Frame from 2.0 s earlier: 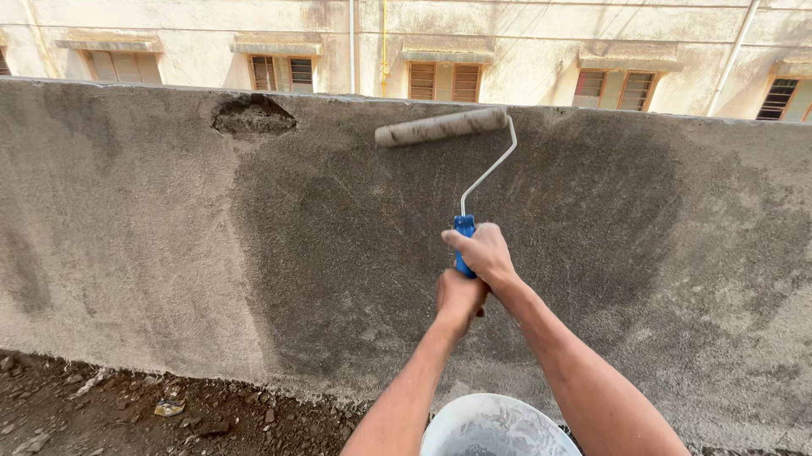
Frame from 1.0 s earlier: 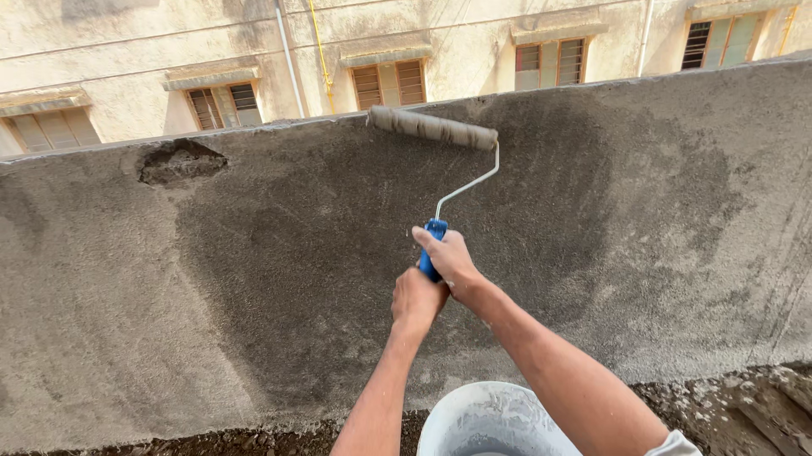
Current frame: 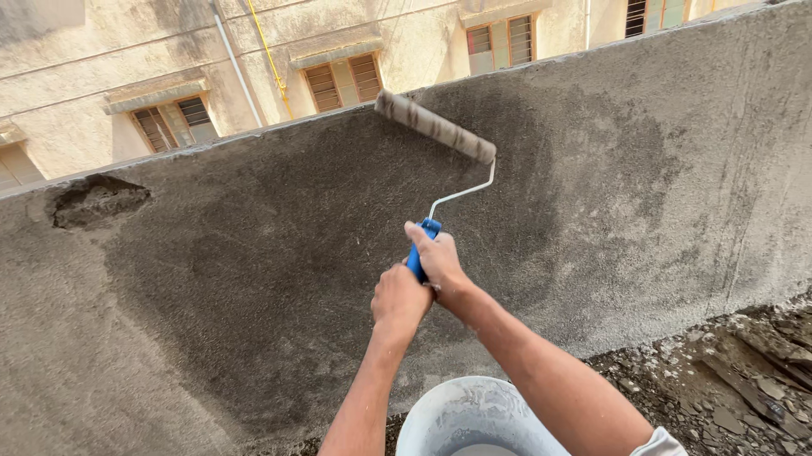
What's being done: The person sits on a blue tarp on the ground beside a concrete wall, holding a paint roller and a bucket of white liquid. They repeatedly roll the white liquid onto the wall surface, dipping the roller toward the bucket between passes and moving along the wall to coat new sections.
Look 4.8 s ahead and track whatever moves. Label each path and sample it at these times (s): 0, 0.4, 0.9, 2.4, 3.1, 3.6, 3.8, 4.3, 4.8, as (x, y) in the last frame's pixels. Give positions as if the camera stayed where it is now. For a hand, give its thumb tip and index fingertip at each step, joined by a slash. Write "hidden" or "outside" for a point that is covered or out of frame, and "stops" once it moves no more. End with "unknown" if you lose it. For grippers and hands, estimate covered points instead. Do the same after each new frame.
paint roller with blue handle: (449, 198) (469, 218) (440, 281) (353, 394) (341, 369) (244, 358) (274, 366) (330, 362) (342, 351)
left hand: (427, 282)/(415, 272) (442, 302)/(431, 292) (410, 362)/(396, 354) outside (380, 437)/(384, 448) (307, 420)/(304, 420) (334, 428)/(327, 419) (404, 420)/(407, 404) (375, 393)/(392, 407)
right hand: (409, 225)/(415, 245) (428, 245)/(433, 266) (400, 300)/(403, 323) (324, 427)/(333, 442) (358, 430)/(378, 420) (262, 419)/(274, 416) (293, 425)/(308, 424) (385, 413)/(400, 410) (386, 389)/(407, 390)

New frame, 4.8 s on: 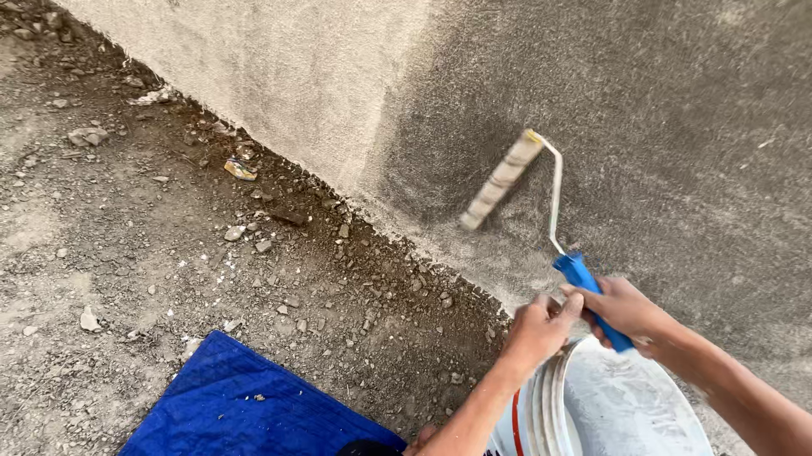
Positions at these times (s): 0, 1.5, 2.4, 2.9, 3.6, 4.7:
paint roller with blue handle: (554, 218) (552, 248) (701, 327) (602, 272) (763, 404) outside
left hand: (584, 295)/(567, 314) (616, 333)/(623, 351) outside (666, 346)/(645, 351) outside outside
right hand: (567, 292)/(585, 312) (576, 319)/(576, 330) (714, 406)/(700, 414) (614, 343)/(611, 352) outside outside/(795, 372)

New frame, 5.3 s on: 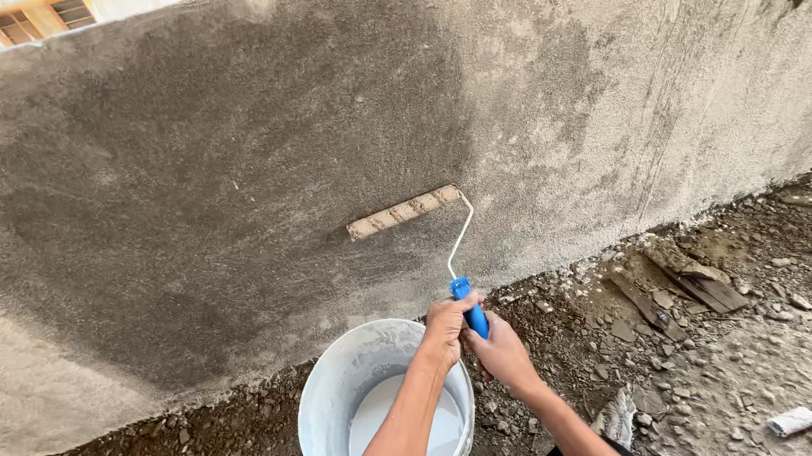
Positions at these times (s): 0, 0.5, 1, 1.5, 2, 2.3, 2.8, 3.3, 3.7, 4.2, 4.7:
paint roller with blue handle: (457, 246) (456, 102) (470, 211) (467, 257) (371, 70) (376, 124) (410, 282) (391, 251) (276, 100) (355, 228) (371, 265)
left hand: (476, 292)/(480, 296) (462, 161)/(476, 175) (474, 239)/(487, 259) (472, 271)/(481, 288) (382, 99)/(409, 134) (378, 156)/(398, 184) (410, 293)/(425, 314) (394, 276)/(412, 300) (293, 135)/(323, 164) (362, 257)/(381, 278) (376, 296)/(397, 313)
right hand: (466, 331)/(471, 331) (465, 191)/(461, 213) (476, 281)/(476, 270) (473, 313)/(470, 326) (390, 152)/(396, 184) (384, 206)/(384, 233) (411, 335)/(403, 347) (400, 319)/(398, 332) (300, 190)/(313, 216) (367, 305)/(368, 306) (391, 339)/(398, 321)

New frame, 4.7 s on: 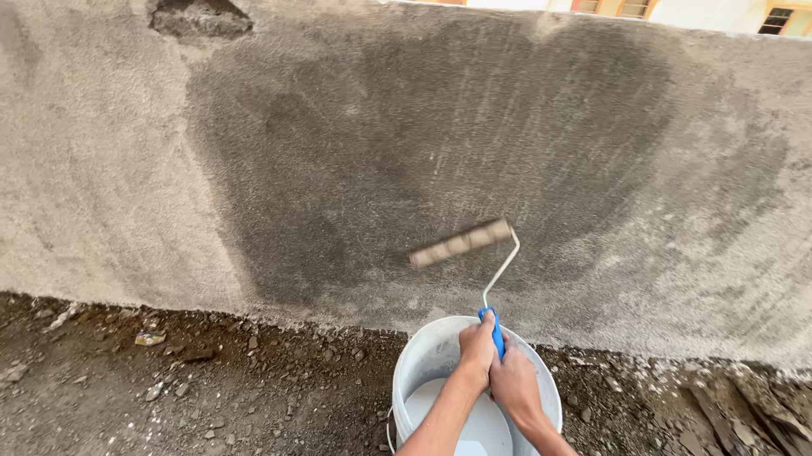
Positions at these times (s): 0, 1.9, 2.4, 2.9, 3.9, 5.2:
paint roller with blue handle: (496, 276) (408, 300) (393, 294) (380, 289) (402, 195) (312, 198)
left hand: (490, 305)/(503, 328) (425, 390)/(406, 387) unknown
right hand: (492, 347)/(496, 335) (406, 424)/(412, 408) unknown

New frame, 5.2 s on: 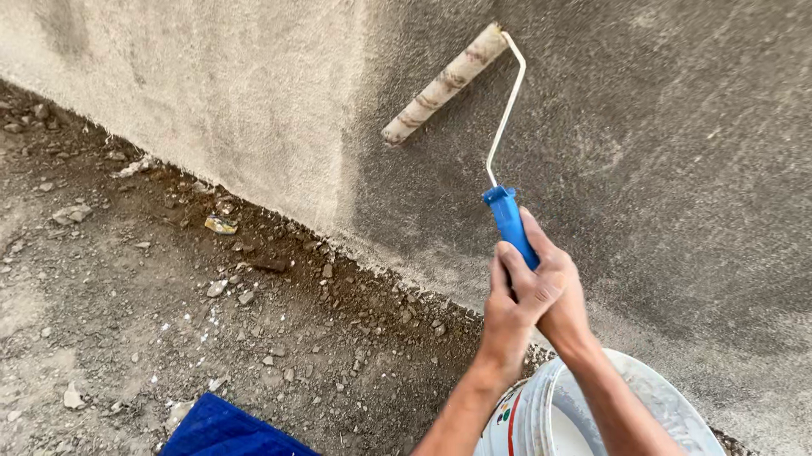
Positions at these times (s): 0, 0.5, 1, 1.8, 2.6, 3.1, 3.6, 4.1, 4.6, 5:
paint roller with blue handle: (500, 132) (578, 243) (447, 182) (541, 246) (465, 223) (602, 288) (651, 297) (635, 320) (637, 319) (654, 304)
left hand: (558, 284)/(522, 244) (648, 353)/(609, 337) (480, 254)/(503, 266) (575, 314)/(599, 332) (507, 282)/(534, 296) (650, 386)/(647, 409) (672, 422)/(632, 420) (672, 427)/(626, 432) (677, 430)/(631, 429) (695, 437)/(650, 421)
right hand: (505, 252)/(526, 213) (589, 351)/(609, 315) (493, 280)/(488, 244) (588, 353)/(583, 311) (520, 314)/(515, 280) (612, 396)/(616, 374) (630, 408)/(626, 388) (625, 415)/(610, 408) (622, 409)/(622, 383) (633, 412)/(642, 382)

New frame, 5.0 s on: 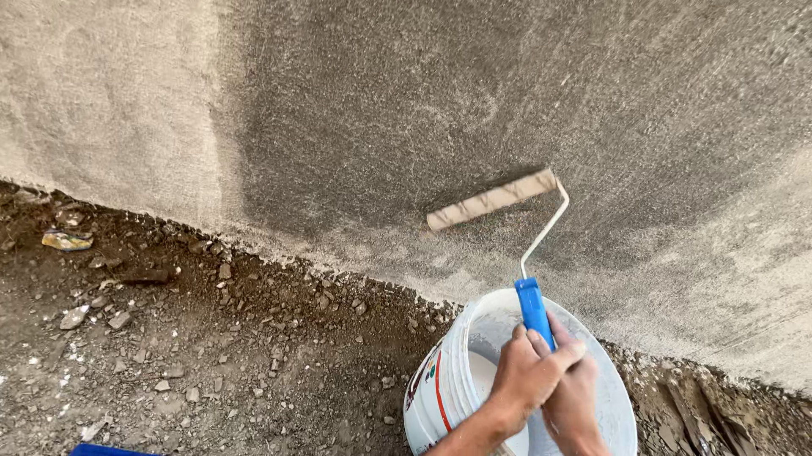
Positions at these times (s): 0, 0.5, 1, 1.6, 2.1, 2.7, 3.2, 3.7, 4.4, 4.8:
paint roller with blue handle: (537, 241) (485, 152) (526, 250) (466, 182) (441, 181) (397, 184) (320, 179) (509, 232) (558, 227) (634, 93)
left hand: (578, 344)/(545, 342) (546, 293)/(514, 273) (596, 363)/(537, 329) (535, 295)/(493, 267) (521, 290)/(491, 283) (486, 270)/(475, 270) (412, 244)/(415, 246) (586, 357)/(546, 330) (596, 380)/(538, 308) (607, 367)/(564, 265)
right hand: (532, 338)/(537, 311) (484, 263)/(495, 233) (528, 342)/(537, 312) (481, 282)/(492, 248) (475, 288)/(472, 265) (454, 278)/(443, 255) (379, 258)/(387, 245) (529, 330)/(526, 327) (544, 318)/(540, 306) (603, 191)/(596, 169)

